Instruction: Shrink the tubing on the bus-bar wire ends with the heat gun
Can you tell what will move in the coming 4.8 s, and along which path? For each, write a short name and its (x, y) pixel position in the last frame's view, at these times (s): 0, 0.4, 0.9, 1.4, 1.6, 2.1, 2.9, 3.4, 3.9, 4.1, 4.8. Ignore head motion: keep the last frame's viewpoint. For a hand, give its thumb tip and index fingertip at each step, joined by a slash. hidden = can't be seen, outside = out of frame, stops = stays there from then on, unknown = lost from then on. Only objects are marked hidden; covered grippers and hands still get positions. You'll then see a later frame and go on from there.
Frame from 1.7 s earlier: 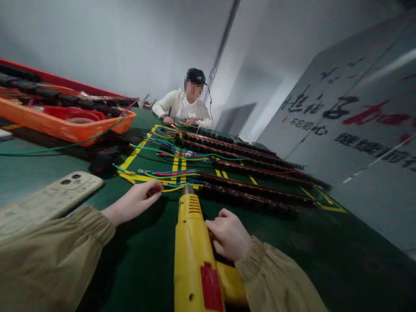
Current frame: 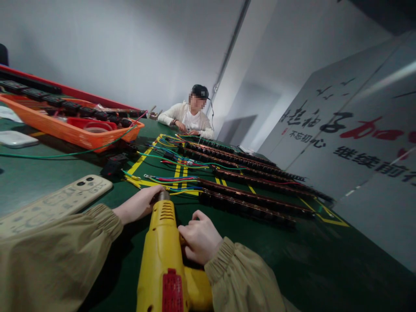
yellow heat gun: (163, 258) (168, 259) (208, 253) (206, 251) (196, 251) (163, 255) (169, 253) (205, 248) (202, 246) (188, 249) (158, 255)
left hand: (158, 205)/(165, 197) (161, 203)/(165, 198) (161, 202)/(162, 202) (161, 199)/(160, 202) (161, 187)/(160, 198) (164, 180)/(161, 191) (163, 183)/(161, 190) (165, 186)/(162, 194) (165, 187)/(161, 196) (165, 186)/(161, 196) (163, 180)/(163, 188)
right hand: (183, 245)/(183, 240) (190, 245)/(188, 241) (221, 235)/(220, 237) (222, 235)/(219, 235) (211, 235)/(209, 235) (181, 236)/(184, 231) (186, 237)/(188, 231) (214, 234)/(215, 233) (219, 235)/(215, 233) (206, 235)/(205, 233) (178, 236)/(178, 233)

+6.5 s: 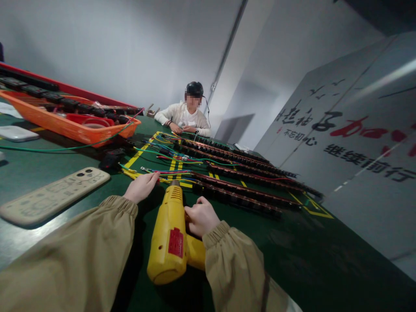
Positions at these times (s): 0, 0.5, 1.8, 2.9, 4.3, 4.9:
yellow heat gun: (170, 232) (150, 238) (193, 230) (150, 237) (199, 234) (192, 229)
left hand: (159, 173)/(158, 184) (157, 169)/(159, 181) (160, 177)/(159, 184) (158, 171)/(158, 181) (160, 184)/(164, 178) (162, 179)/(162, 181)
right hand: (186, 220)/(187, 219) (170, 221)/(170, 218) (210, 220)/(208, 220) (171, 219)/(168, 219) (216, 221)/(213, 223) (210, 217)/(209, 218)

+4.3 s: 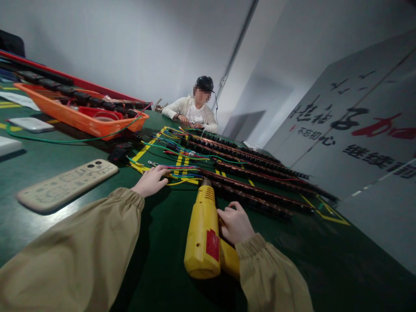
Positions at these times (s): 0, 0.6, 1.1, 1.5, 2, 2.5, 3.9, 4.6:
yellow heat gun: (204, 231) (197, 226) (191, 223) (173, 226) (164, 225) (188, 224) (163, 226) (174, 226)
left hand: (166, 179)/(171, 173) (168, 174)/(169, 176) (169, 170)/(170, 171) (168, 170)/(171, 171) (168, 169)/(169, 170) (168, 170)/(170, 170) (166, 168)/(170, 170) (164, 168)/(168, 170)
right hand: (221, 219)/(218, 221) (216, 214)/(214, 216) (209, 211)/(208, 213) (191, 214)/(191, 211) (186, 213)/(184, 212) (206, 212)/(206, 214) (182, 214)/(184, 210) (194, 214)/(193, 213)

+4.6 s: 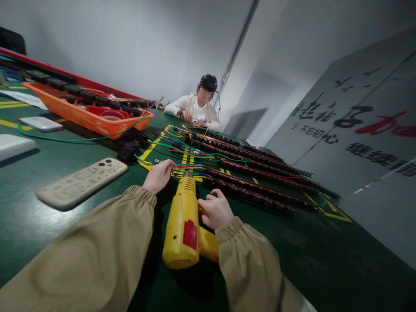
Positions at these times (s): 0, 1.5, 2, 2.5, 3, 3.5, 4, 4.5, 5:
yellow heat gun: (183, 223) (186, 219) (170, 221) (171, 222) (194, 222) (211, 228) (209, 230) (203, 227) (185, 221)
left hand: (172, 166)/(176, 168) (172, 166)/(176, 169) (172, 166)/(175, 168) (174, 167)/(175, 168) (175, 167)/(175, 170) (180, 177)/(171, 182) (179, 177)/(177, 179) (180, 169)/(176, 173) (180, 169)/(175, 174)
right hand: (202, 211)/(201, 210) (204, 209)/(204, 209) (190, 209)/(191, 207) (190, 211)/(192, 207) (210, 211)/(211, 212) (227, 216)/(225, 219) (225, 218)/(224, 219) (219, 213)/(218, 216) (203, 209)/(203, 208)

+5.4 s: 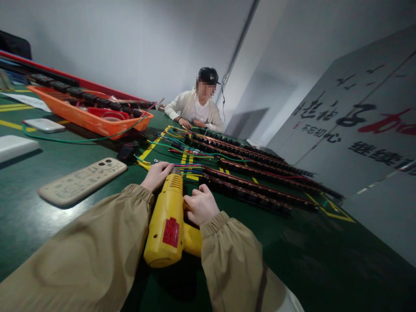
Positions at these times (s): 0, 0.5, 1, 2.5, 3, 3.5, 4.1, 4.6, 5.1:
yellow heat gun: (167, 221) (168, 220) (185, 218) (164, 219) (166, 219) (180, 216) (197, 217) (183, 216) (162, 217)
right hand: (185, 209)/(187, 205) (188, 209)/(188, 207) (202, 209)/(202, 208) (185, 207)/(184, 206) (185, 208)/(186, 204) (198, 207)/(198, 206) (214, 207)/(213, 209) (199, 205)/(201, 205) (182, 206)/(181, 205)

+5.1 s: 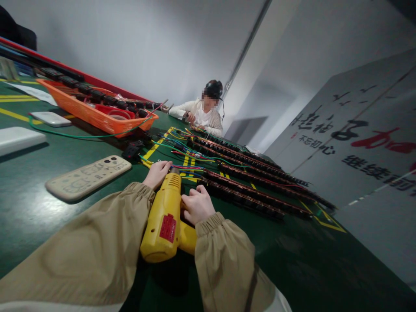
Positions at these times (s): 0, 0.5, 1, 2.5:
yellow heat gun: (164, 218) (165, 218) (194, 218) (163, 234)
right hand: (184, 207)/(183, 206) (186, 208)/(185, 206) (211, 209)/(211, 212) (183, 221)/(182, 217)

